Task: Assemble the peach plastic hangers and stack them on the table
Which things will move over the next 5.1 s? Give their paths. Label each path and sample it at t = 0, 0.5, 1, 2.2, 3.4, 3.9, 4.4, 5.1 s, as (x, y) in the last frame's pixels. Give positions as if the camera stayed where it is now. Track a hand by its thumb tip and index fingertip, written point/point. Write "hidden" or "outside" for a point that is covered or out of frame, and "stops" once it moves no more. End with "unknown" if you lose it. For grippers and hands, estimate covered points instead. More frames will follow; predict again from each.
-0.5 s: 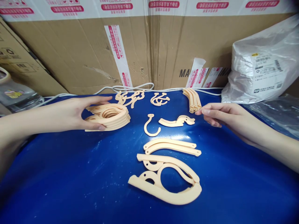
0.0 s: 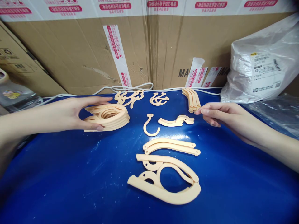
folded peach hanger: (166, 179) (166, 179) (166, 179) (166, 179) (166, 179) (166, 179) (166, 185) (163, 134)
left hand: (104, 123)/(109, 99) (104, 123)/(109, 100) (106, 124)/(110, 99) (109, 126)/(113, 98) (113, 131)/(116, 90) unknown
right hand: (200, 110)/(195, 115) (200, 111)/(195, 116) (200, 110)/(195, 116) (200, 111)/(195, 116) (199, 111)/(193, 116) (198, 124)/(196, 128) (176, 173)/(185, 170) (167, 129)/(172, 134)

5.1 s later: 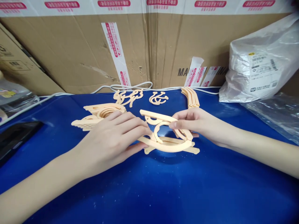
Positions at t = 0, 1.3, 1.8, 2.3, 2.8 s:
folded peach hanger: (164, 132) (159, 142) (158, 148) stops
left hand: (147, 141)/(148, 135) (144, 153)/(149, 131) (144, 158)/(146, 135) (145, 154)/(154, 131) (144, 152)/(156, 133)
right hand: (167, 127)/(172, 133) (167, 137)/(169, 140) (168, 147)/(164, 138) (167, 145)/(163, 133) (167, 146)/(162, 133)

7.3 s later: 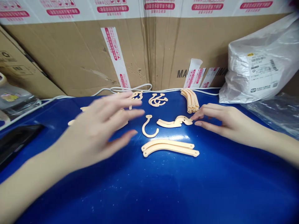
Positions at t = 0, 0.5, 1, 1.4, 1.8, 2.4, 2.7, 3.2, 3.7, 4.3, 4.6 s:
peach hanger hook: (147, 128) (147, 128) (141, 129) (149, 125) (163, 147) (175, 155) (174, 154) (173, 143) (181, 124) (181, 121) (188, 118)
curved peach hanger arm: (171, 147) (171, 147) (171, 147) (171, 147) (171, 147) (171, 147) (171, 147) (171, 147) (171, 147) (171, 155) (185, 158)
left hand: (134, 130)/(141, 113) (140, 137)/(149, 134) (140, 136)/(141, 134) (147, 140)/(149, 137) (165, 169)/(159, 164) (173, 183)/(168, 179) (166, 176)/(167, 173) (161, 161)/(159, 149) (158, 154)/(157, 141) (155, 157)/(147, 158) (157, 150)/(151, 149)
right hand: (198, 125)/(192, 122) (197, 128)/(190, 126) (195, 130)/(188, 128) (194, 138)/(183, 129) (194, 152)/(177, 125) (193, 142)/(186, 141) (193, 146)/(197, 145) (192, 162)/(188, 151) (189, 139)/(189, 142) (187, 139)/(187, 137) (189, 143)/(184, 135)

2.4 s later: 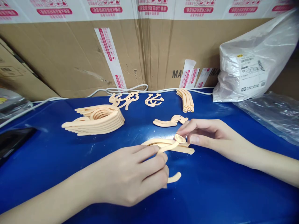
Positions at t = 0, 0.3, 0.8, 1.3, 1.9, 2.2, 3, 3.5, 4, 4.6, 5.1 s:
peach hanger hook: (169, 152) (167, 151) (167, 141) (175, 122) (175, 120) (181, 117) (186, 110) (178, 118) (177, 119) (181, 115) (182, 115)
curved peach hanger arm: (175, 149) (175, 149) (175, 149) (175, 149) (165, 155) (179, 159) (155, 127) (146, 137) (149, 142) (154, 135) (155, 138)
left hand: (166, 178)/(162, 175) (160, 172)/(162, 170) (156, 159)/(154, 148) (153, 152)/(152, 140) (151, 155)/(143, 156) (152, 148)/(146, 147) (154, 128)/(154, 135) (154, 139)/(157, 129) (154, 145)/(158, 139) (153, 140)/(164, 126) (155, 143)/(164, 129)
right hand: (185, 139)/(179, 138) (185, 143)/(190, 142) (185, 158)/(182, 148) (182, 136)/(183, 139) (180, 136)/(181, 135) (182, 140)/(178, 133) (176, 135)/(174, 127) (176, 120)/(173, 127) (174, 128)/(171, 121) (175, 129)/(171, 125) (176, 130)/(173, 124)

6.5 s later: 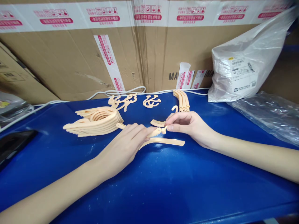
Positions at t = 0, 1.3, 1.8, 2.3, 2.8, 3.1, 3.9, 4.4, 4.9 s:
peach hanger hook: (173, 116) (171, 119) (172, 119) (173, 118) (172, 118) (172, 118) (170, 118) (170, 118) (167, 112)
left hand: (146, 138)/(155, 132) (145, 140)/(155, 133) (143, 140)/(155, 133) (145, 139)/(155, 131) (144, 139)/(156, 129) (144, 139)/(156, 129) (143, 138)/(154, 127) (140, 138)/(154, 127) (144, 135)/(153, 124)
right hand: (167, 129)/(166, 125) (165, 132)/(164, 131) (165, 130)/(163, 132) (166, 129)/(164, 133) (166, 128)/(164, 132) (166, 129)/(164, 132) (163, 135)/(159, 128) (163, 134)/(159, 127) (167, 136)/(158, 116)

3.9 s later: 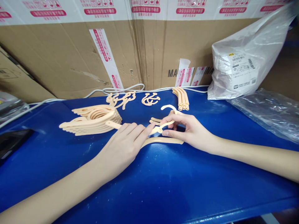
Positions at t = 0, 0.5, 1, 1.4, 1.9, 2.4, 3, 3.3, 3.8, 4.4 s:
peach hanger hook: (169, 116) (169, 116) (165, 110) (153, 107) (138, 109) (139, 112) (143, 121) (141, 120) (146, 122) (147, 121)
curved peach hanger arm: (151, 132) (150, 131) (148, 129) (135, 134) (133, 142) (126, 152) (120, 164) (118, 165) (126, 164) (129, 160)
curved peach hanger arm: (160, 139) (160, 139) (160, 139) (160, 139) (159, 139) (160, 143) (160, 143) (157, 144) (161, 148) (162, 149)
left hand: (141, 137)/(153, 126) (138, 136)/(152, 126) (143, 134)/(151, 122) (144, 135)/(150, 126) (145, 137)/(145, 125) (145, 127)/(147, 137) (147, 135)/(151, 140) (146, 138)/(148, 144) (150, 140)/(153, 146) (150, 142)/(151, 151)
right hand: (162, 134)/(158, 126) (162, 133)/(158, 125) (165, 134)/(157, 114) (160, 144)/(157, 136) (166, 136)/(162, 138) (161, 147)/(165, 146) (159, 147)/(167, 144) (157, 146)/(167, 145) (157, 153)/(173, 150) (157, 153)/(174, 151)

